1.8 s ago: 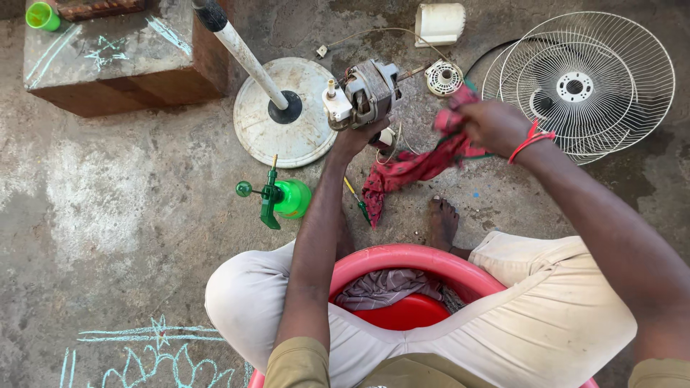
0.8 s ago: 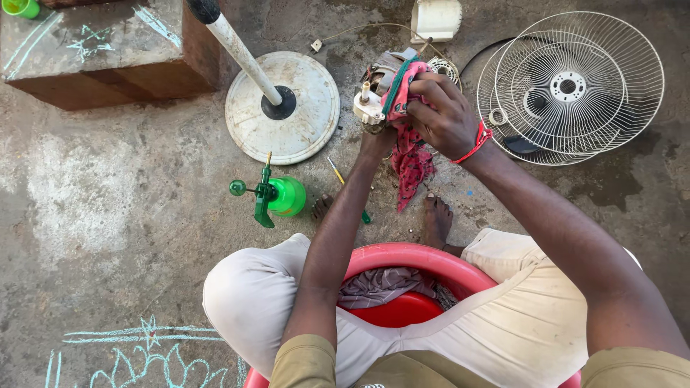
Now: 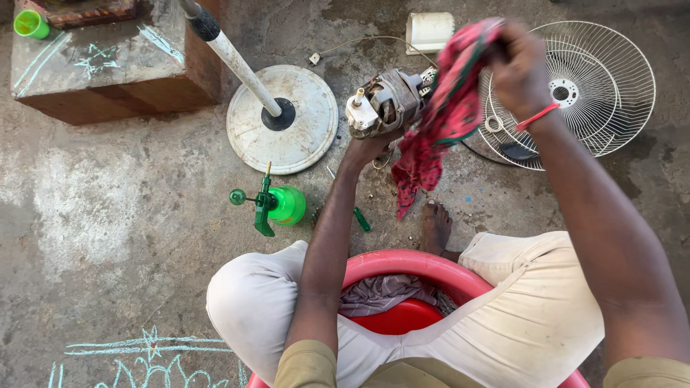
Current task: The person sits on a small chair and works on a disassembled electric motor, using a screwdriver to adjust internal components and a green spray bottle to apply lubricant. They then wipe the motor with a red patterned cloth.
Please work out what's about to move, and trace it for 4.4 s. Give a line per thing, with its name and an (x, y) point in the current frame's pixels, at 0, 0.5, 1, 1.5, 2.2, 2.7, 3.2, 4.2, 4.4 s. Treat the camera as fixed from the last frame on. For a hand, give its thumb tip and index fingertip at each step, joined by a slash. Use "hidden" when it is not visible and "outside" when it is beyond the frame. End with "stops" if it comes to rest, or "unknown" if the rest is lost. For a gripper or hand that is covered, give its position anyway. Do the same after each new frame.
metal electric fan motor: (384, 105) (391, 112) (379, 93) (376, 94) (369, 98) (388, 104) (382, 111) (372, 117) (370, 119)
red patterned cloth with green trim: (444, 110) (417, 147) (431, 120) (413, 151) (454, 151) (439, 133) (426, 150) (426, 150) (420, 154)
left hand: (402, 133)/(398, 121) (406, 143)/(396, 105) (392, 129)/(357, 89) (386, 127)/(355, 90) (386, 129)/(355, 91) (395, 139)/(352, 92) (389, 127)/(373, 100) (368, 130)/(368, 119) (360, 127)/(366, 117)
right hand: (482, 48)/(475, 43) (423, 89)/(411, 86) (448, 80)/(439, 79) (422, 116)/(421, 114) (490, 108)/(490, 114) (443, 87)/(437, 77) (432, 120)/(428, 112) (417, 116)/(409, 106) (414, 123)/(411, 113)

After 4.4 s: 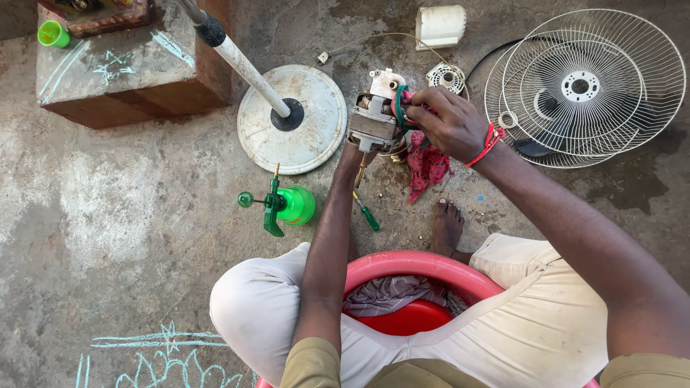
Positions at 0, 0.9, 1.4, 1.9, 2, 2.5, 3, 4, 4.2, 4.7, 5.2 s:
metal electric fan motor: (377, 115) (374, 112) (387, 109) (389, 118) (391, 112) (380, 113) (377, 112) (375, 109) (377, 112) (384, 114) (380, 126)
red patterned cloth with green trim: (424, 154) (422, 149) (436, 144) (436, 154) (436, 160) (426, 147) (420, 151) (415, 147) (417, 152) (431, 153) (446, 113)
right hand: (418, 122)/(414, 112) (405, 109)/(412, 111) (428, 97)/(422, 98) (420, 118)/(422, 126) (441, 132)/(452, 130) (416, 110)/(411, 98) (412, 116)/(404, 109) (405, 112)/(395, 102) (409, 112)/(405, 106) (442, 122)/(441, 113) (460, 60)/(448, 58)

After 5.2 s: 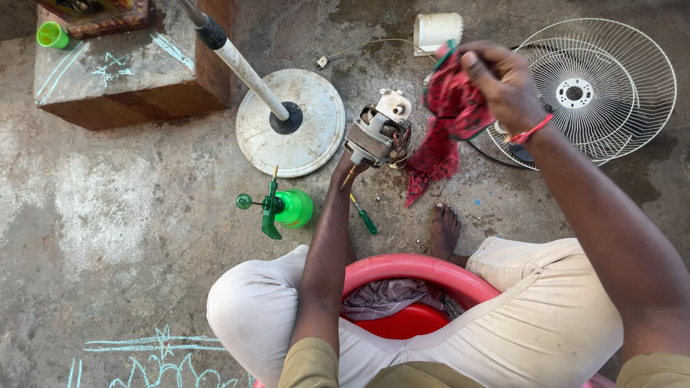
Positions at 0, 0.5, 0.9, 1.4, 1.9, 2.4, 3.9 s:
metal electric fan motor: (379, 130) (393, 128) (389, 129) (391, 130) (394, 129) (392, 130) (387, 141)
red patterned cloth with green trim: (448, 116) (431, 138) (446, 118) (430, 146) (434, 141) (422, 153) (441, 146)
left hand: (369, 133)/(376, 125) (382, 132)/(388, 125) (375, 129)/(386, 125) (378, 132)/(388, 125) (379, 131)/(389, 124) (380, 130)/(389, 122) (386, 155)/(388, 144)
right hand: (463, 65)/(451, 63) (424, 114)/(419, 97) (458, 63)/(450, 55) (419, 116)/(411, 102) (433, 93)/(430, 87) (420, 109)/(410, 96) (418, 114)/(416, 99)

